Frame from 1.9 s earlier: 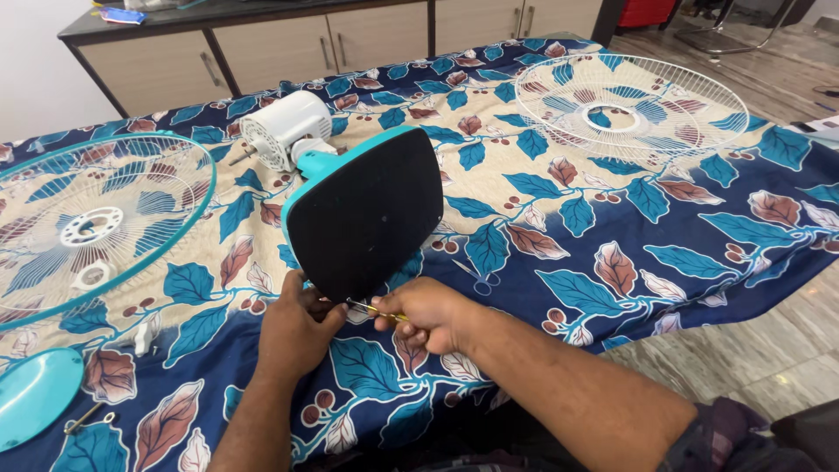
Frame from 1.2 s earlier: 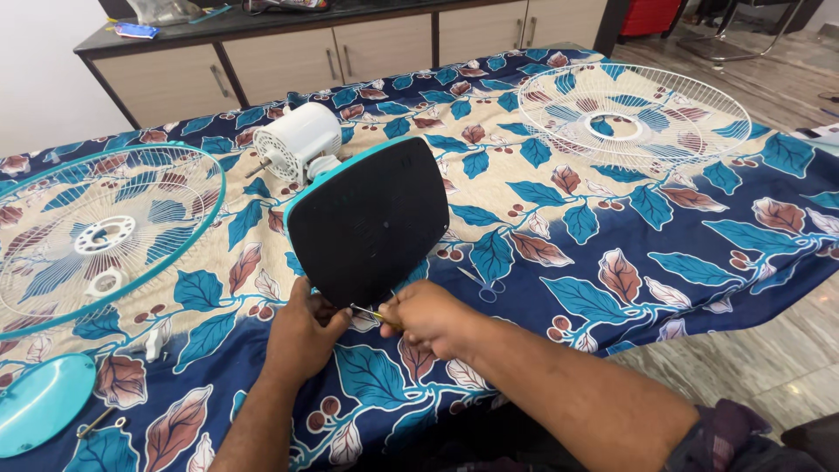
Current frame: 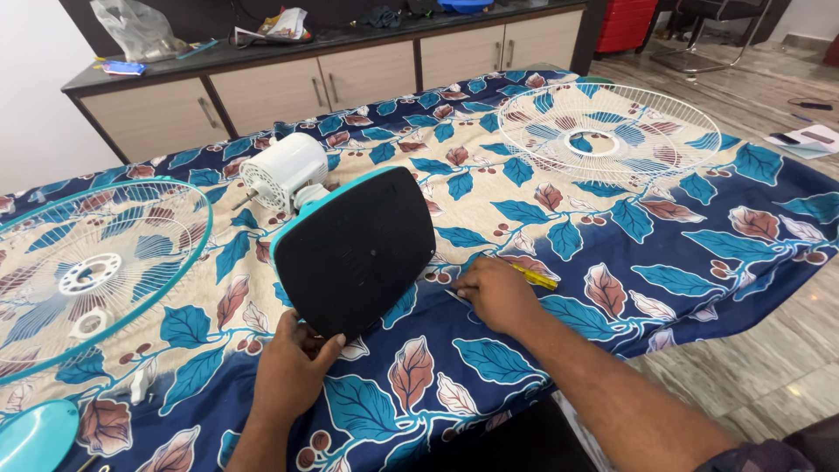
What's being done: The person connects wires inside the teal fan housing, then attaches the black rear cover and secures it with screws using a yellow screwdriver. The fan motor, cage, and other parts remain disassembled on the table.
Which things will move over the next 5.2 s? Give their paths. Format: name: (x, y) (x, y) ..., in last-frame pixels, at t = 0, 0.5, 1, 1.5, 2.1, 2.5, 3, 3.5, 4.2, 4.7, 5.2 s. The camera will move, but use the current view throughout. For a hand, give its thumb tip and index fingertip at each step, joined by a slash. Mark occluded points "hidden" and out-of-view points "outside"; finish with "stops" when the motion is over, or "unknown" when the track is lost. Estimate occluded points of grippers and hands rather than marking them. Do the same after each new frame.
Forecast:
teal fan body with black base cover and white motor: (347, 241) (316, 248) stops
yellow screwdriver: (527, 274) (527, 274) (527, 274) (527, 274) (527, 274) (527, 274) (527, 274) (521, 269) (425, 214) stops
left hand: (339, 339)/(311, 320) (264, 325)/(242, 303) (303, 288)/(230, 252) (311, 304)/(271, 283) (313, 306)/(275, 286) (314, 307)/(277, 286) (313, 307)/(277, 285) (308, 305)/(272, 282) stops
right hand: (460, 293)/(456, 285) (464, 282)/(465, 277) (449, 258)/(448, 251) (390, 202)/(386, 197) (387, 196)/(392, 189) (385, 193)/(378, 187) (426, 214)/(422, 212) (518, 282)/(526, 267) (429, 229)/(428, 206) stops

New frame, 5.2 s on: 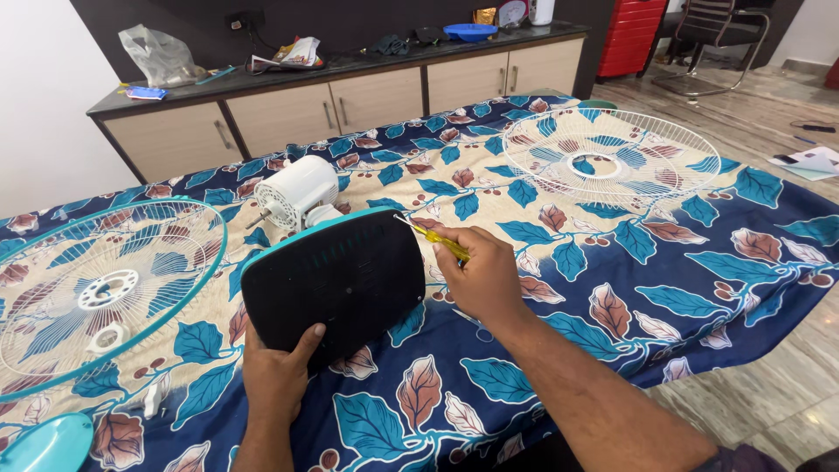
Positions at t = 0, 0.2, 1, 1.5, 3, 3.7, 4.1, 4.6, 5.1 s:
yellow screwdriver: (438, 240) (435, 238) (426, 229) (429, 238) (429, 240) (411, 225) (421, 240) (407, 232) (414, 227)
right hand: (436, 245)/(437, 228) (434, 240)/(434, 231) (427, 224)/(445, 223) (431, 228)/(421, 242) (433, 226)/(430, 238) (415, 229)/(423, 230) (418, 224)/(413, 233) (411, 239)/(412, 236) (416, 233)/(416, 228)

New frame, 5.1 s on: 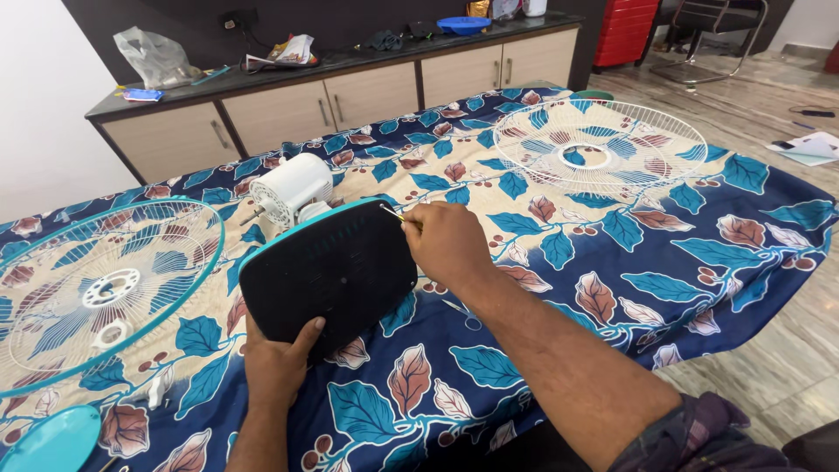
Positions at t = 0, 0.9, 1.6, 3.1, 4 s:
yellow screwdriver: (400, 216) (476, 257) (533, 285) (417, 329) (127, 421)
left hand: (324, 320)/(273, 295) (319, 318)/(276, 304) (314, 318)/(284, 304) (375, 333)/(381, 325) (156, 400)/(121, 414)
right hand: (404, 224)/(404, 219) (469, 264)/(475, 258) (461, 319)/(475, 310) (397, 346)/(412, 336) (348, 387)/(355, 364)

